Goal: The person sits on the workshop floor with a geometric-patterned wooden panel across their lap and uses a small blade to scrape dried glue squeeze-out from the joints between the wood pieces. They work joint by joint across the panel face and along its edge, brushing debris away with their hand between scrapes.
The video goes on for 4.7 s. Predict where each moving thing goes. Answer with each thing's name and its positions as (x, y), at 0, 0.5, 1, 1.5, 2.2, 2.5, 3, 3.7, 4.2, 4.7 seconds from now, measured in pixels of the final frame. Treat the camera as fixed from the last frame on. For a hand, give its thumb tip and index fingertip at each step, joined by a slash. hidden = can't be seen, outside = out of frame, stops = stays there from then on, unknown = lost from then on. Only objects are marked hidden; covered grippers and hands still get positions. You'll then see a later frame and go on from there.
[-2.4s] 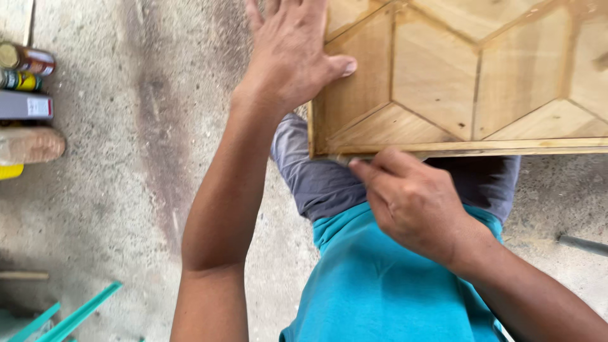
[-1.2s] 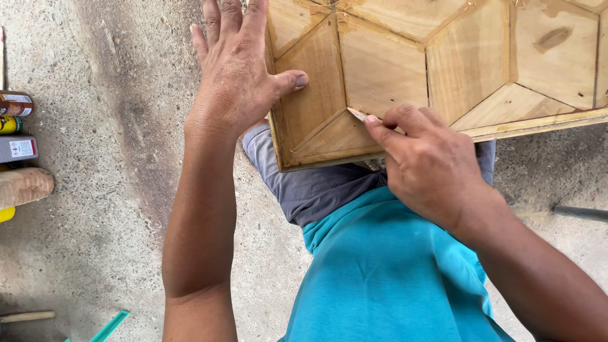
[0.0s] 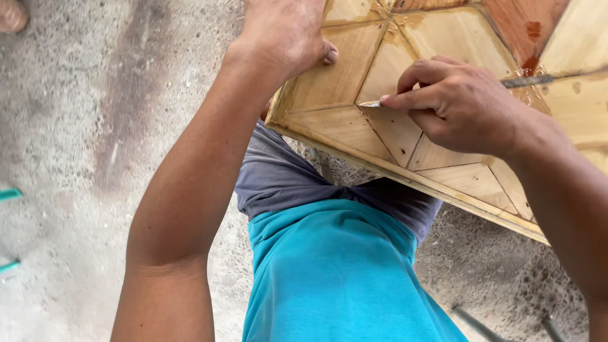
thin metal scraping blade: (374, 104) (383, 96) (386, 100) (546, 111) outside outside outside (437, 149) (398, 135) (369, 124)
right hand: (417, 109)/(390, 109) (421, 97)/(396, 100) (419, 94)/(395, 101) (515, 128)/(490, 119) outside outside outside (440, 170)/(435, 148) (459, 175)/(458, 151) (378, 150)/(373, 131)

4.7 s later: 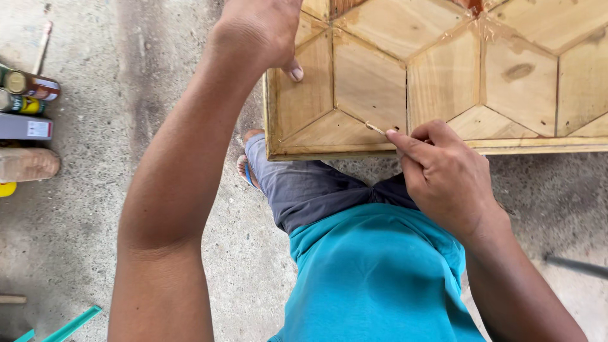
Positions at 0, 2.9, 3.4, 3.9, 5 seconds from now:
thin metal scraping blade: (380, 131) (391, 116) (382, 100) (434, 122) (342, 153)
right hand: (402, 152)/(388, 135) (417, 93)/(402, 105) (413, 79)/(400, 91) (457, 120)/(436, 120) (357, 168)/(341, 158)

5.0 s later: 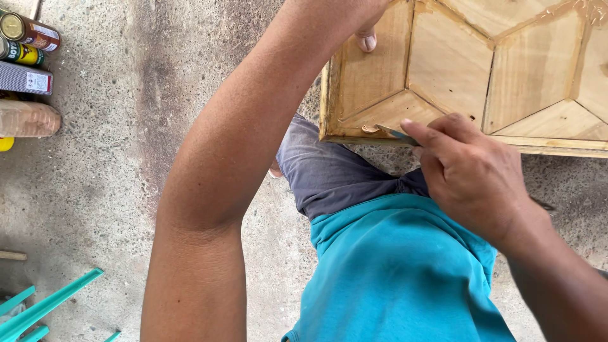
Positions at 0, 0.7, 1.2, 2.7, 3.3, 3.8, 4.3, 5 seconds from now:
thin metal scraping blade: (399, 135) (366, 136) (403, 135) (382, 147) (382, 146) (350, 151) (444, 153) (456, 147)
right hand: (415, 153)/(397, 140) (392, 150)/(378, 142) (431, 155)/(413, 142) (388, 182)/(390, 159) (377, 175)/(378, 153) (363, 170)/(362, 146) (449, 180)/(441, 163) (471, 163)/(446, 148)

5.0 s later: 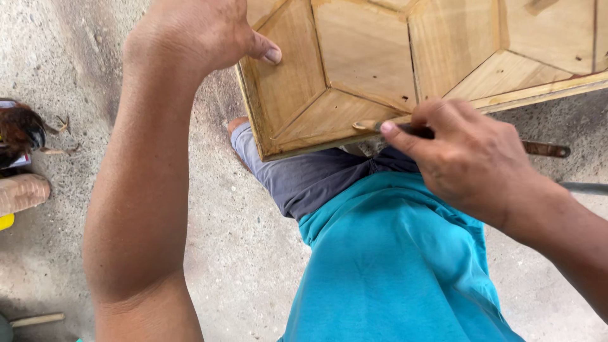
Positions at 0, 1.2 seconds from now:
left hand: (280, 61)/(235, 23) (277, 64)/outside
right hand: (417, 141)/(390, 132) (430, 137)/(409, 132)

